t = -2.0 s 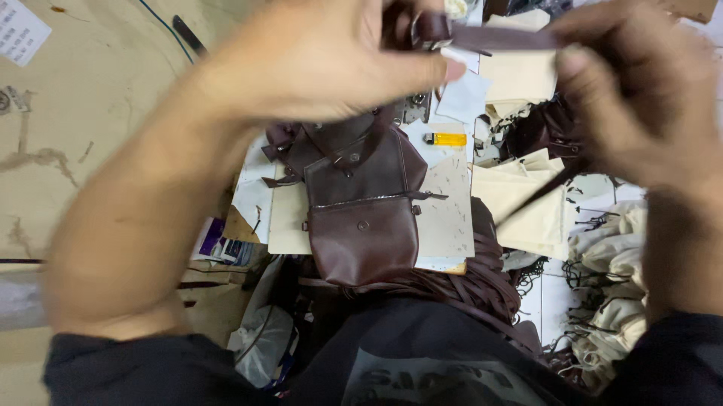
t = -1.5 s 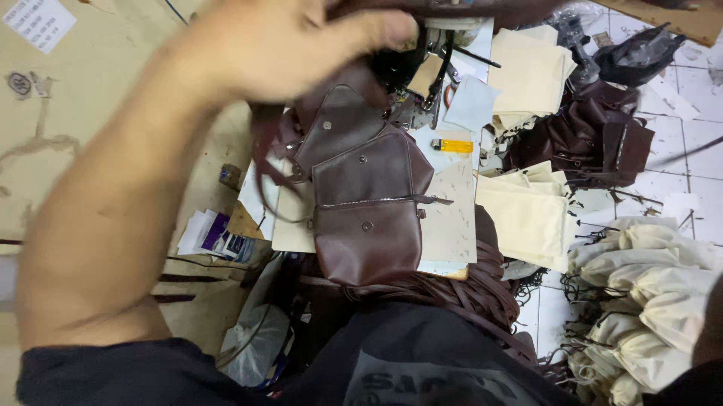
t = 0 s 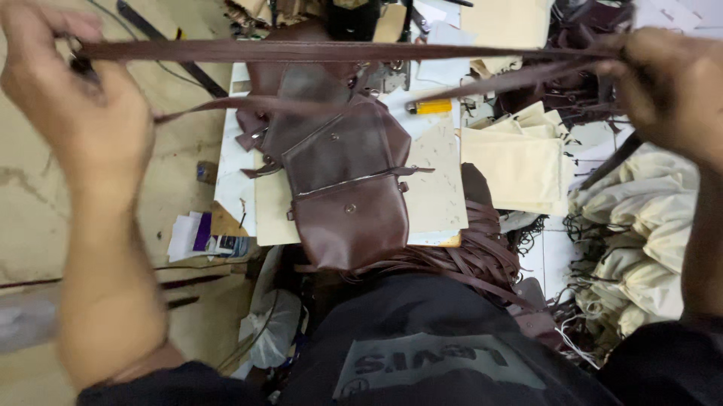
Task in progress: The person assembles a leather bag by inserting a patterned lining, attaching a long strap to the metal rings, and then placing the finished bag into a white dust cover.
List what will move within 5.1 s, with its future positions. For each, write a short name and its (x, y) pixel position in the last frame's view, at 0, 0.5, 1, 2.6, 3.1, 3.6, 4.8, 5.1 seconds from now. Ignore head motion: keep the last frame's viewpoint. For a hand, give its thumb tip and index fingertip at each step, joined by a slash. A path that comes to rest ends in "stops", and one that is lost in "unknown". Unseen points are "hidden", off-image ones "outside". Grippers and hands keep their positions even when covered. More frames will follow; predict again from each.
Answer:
long brown leather strap: (350, 52) (390, 90) (408, 81) hidden hidden (441, 58) (421, 127) (374, 136)
brown leather bag with patterned flap: (346, 192) (346, 192) (346, 192) (346, 192) (346, 192) (346, 192) (346, 192) (367, 191)
left hand: (87, 68)/(93, 43) (210, 177)/(212, 150) (192, 57)/(167, 73) unknown

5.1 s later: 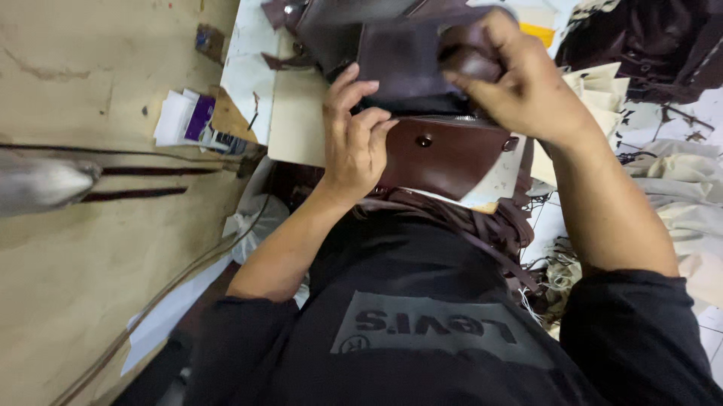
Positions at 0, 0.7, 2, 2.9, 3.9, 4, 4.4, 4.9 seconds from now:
long brown leather strap: (469, 54) (424, 156) hidden hidden hidden hidden hidden hidden
brown leather bag with patterned flap: (429, 126) (465, 115) (409, 85) (409, 99) (427, 84) (433, 81) (454, 76) (444, 106)
left hand: (388, 116)/(384, 116) (416, 180)/(396, 159) (345, 27)/(349, 26) (493, 72)/(504, 73) (377, 49)/(403, 52) (387, 39)/(414, 46) (431, 85)/(438, 72) (424, 147)/(424, 141)
right hand: (448, 72)/(449, 48) (428, 178)/(429, 159) (499, 93)/(500, 64) (516, 78)/(524, 78) (523, 93)/(530, 95) (510, 88)/(522, 63) (468, 103)/(474, 107) (454, 153)/(456, 147)

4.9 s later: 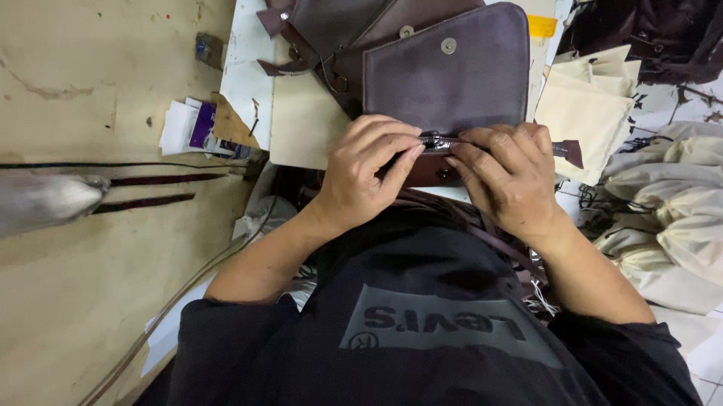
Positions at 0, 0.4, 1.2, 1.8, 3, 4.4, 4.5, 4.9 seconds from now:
brown leather bag with patterned flap: (441, 107) (437, 144) (446, 146) (448, 141) (435, 137) (479, 114) (477, 113) (475, 109)
left hand: (421, 150)/(421, 144) (420, 180)/(417, 174) (415, 188)/(398, 190) (384, 163)/(385, 169) (384, 175)/(388, 177) (413, 167)/(416, 146) (407, 165)/(404, 133) (407, 169)/(395, 125)
right hand: (453, 155)/(454, 149) (451, 190)/(445, 186) (462, 182)/(458, 179) (411, 191)/(413, 173) (416, 172)/(414, 170) (425, 158)/(415, 160) (425, 162)/(425, 170) (415, 174)/(413, 159)

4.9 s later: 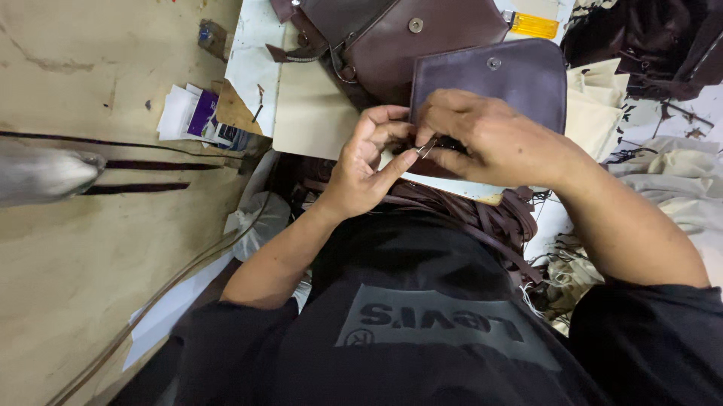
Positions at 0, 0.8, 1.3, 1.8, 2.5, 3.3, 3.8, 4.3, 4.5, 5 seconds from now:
brown leather bag with patterned flap: (486, 96) (478, 102) (477, 109) (471, 111) (486, 114) (476, 111) (475, 111) (477, 114) (483, 114) (486, 117)
left hand: (415, 155)/(405, 110) (417, 152)/(419, 147) (417, 155)/(420, 151) (442, 162)/(424, 152) (433, 147)/(429, 147) (414, 155)/(417, 141) (415, 158)/(416, 141) (414, 164)/(416, 144) (435, 162)/(439, 142) (429, 159)/(439, 149)
right hand: (425, 157)/(423, 143) (437, 157)/(428, 142) (448, 149)/(438, 144) (431, 153)/(421, 148) (449, 156)/(471, 164) (431, 152)/(431, 151) (430, 153)/(430, 156) (433, 155)/(434, 154) (449, 161)/(449, 151) (450, 156)/(455, 152)

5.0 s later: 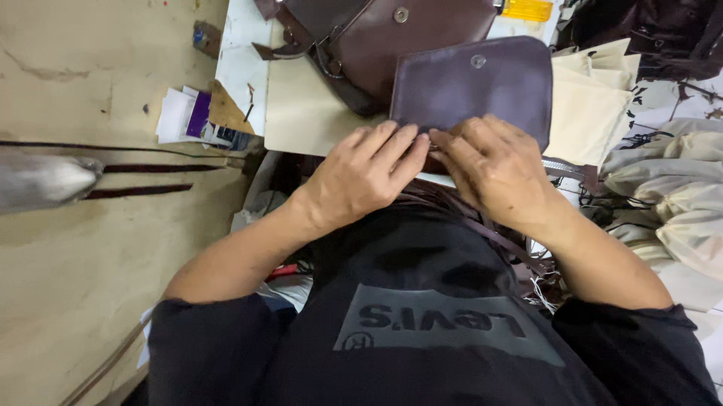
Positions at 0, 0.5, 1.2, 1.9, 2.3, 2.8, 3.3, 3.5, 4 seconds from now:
brown leather bag with patterned flap: (469, 107) (477, 102) (435, 111) (428, 100) (439, 75) (448, 69) (448, 80) (454, 78) (482, 37)
left hand: (411, 153)/(423, 143) (405, 127)/(401, 128) (439, 159)/(436, 118) (374, 107)/(367, 71) (373, 69)/(373, 41) (345, 105)/(353, 44) (408, 90)/(420, 55) (431, 82)/(435, 61) (399, 59)/(429, 50)
right hand: (435, 149)/(440, 145) (448, 140)/(456, 154) (486, 81)/(490, 46) (532, 96)/(533, 65) (515, 129)/(525, 80) (586, 138)/(588, 93) (533, 139)/(526, 89) (512, 141)/(502, 91) (418, 187)/(417, 72)

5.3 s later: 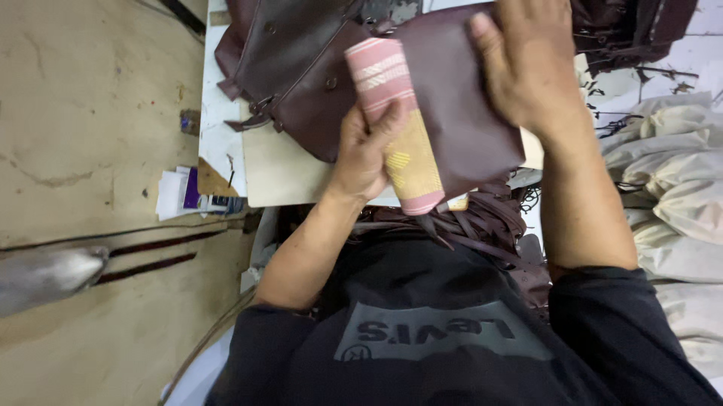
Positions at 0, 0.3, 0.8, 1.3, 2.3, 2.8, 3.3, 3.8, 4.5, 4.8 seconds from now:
brown leather bag with patterned flap: (441, 107) (455, 99) (408, 89) (370, 109) (379, 115) (353, 68) (386, 128) (498, 123) (438, 175) (395, 181)
white drawstring dust cover: (520, 115) (520, 115) (520, 115) (533, 107) (666, 42) (462, 54) (220, 45) (285, 89) (282, 86) (274, 78)
left hand: (404, 108)/(400, 103) (407, 89)/(405, 88) (397, 110)/(368, 89) (350, 112)/(306, 75) (367, 112)/(318, 64) (322, 127)/(333, 93) (297, 104)/(311, 78) (283, 158)/(234, 125) (307, 112)/(281, 87) (318, 120)/(293, 83)
right hand: (475, 24)/(494, 19) (520, 144)/(512, 90) (544, 151)/(497, 114) (559, 151)/(571, 149) (637, 89)/(638, 107) (391, 205)/(392, 169) (391, 118)/(419, 72) (527, 129)/(545, 77) (470, 196)/(516, 139) (443, 216)/(434, 187)

